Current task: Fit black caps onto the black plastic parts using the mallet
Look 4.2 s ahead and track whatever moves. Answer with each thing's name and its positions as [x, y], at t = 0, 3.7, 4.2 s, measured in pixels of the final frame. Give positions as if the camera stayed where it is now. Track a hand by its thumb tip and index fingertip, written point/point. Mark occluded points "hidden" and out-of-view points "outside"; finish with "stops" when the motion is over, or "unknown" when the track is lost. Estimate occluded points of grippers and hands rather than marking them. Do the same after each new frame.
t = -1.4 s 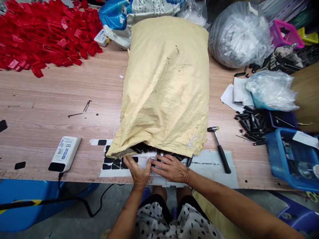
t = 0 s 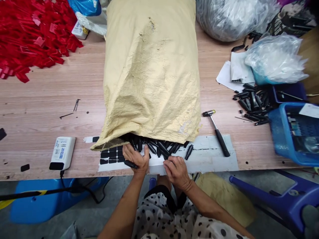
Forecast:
right hand: [164, 167]/[161, 163] [150, 186]/[153, 183] [147, 189]/[150, 185]

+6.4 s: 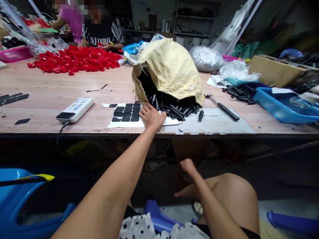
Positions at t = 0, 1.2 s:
right hand: [170, 161]/[170, 162] [156, 98]/[148, 95]

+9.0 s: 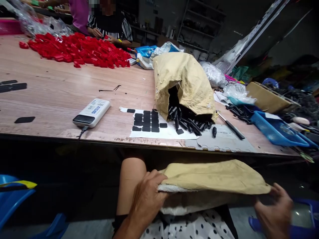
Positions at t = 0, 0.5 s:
empty yellow sack with white lining: [209, 185] [189, 196]
left hand: [167, 186]/[168, 185] [161, 179]/[159, 188]
right hand: [252, 189]/[270, 178] [206, 170]/[212, 174]

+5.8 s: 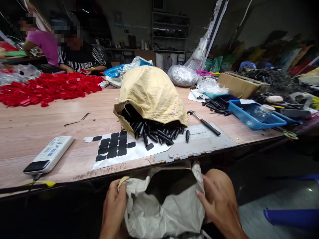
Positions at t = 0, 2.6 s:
empty yellow sack with white lining: [164, 202] [163, 190]
left hand: [123, 182]/[123, 182] [129, 189]/[133, 185]
right hand: [197, 195]/[199, 184] [240, 184]/[240, 184]

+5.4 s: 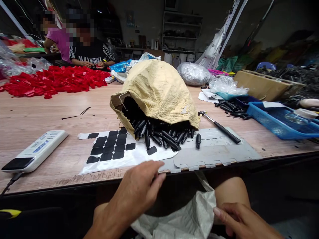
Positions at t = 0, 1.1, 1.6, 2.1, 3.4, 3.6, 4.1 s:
small mallet with black handle: [218, 125] [216, 122] [236, 112] [227, 132] [231, 133] stops
black plastic part: [170, 141] [167, 155] stops
left hand: [163, 176]/[167, 167] [169, 160]/[168, 153] [169, 157]/[169, 154] [168, 156]/[170, 154] [168, 156]/[170, 155] [168, 159]/[169, 155] [170, 159]/[169, 152]

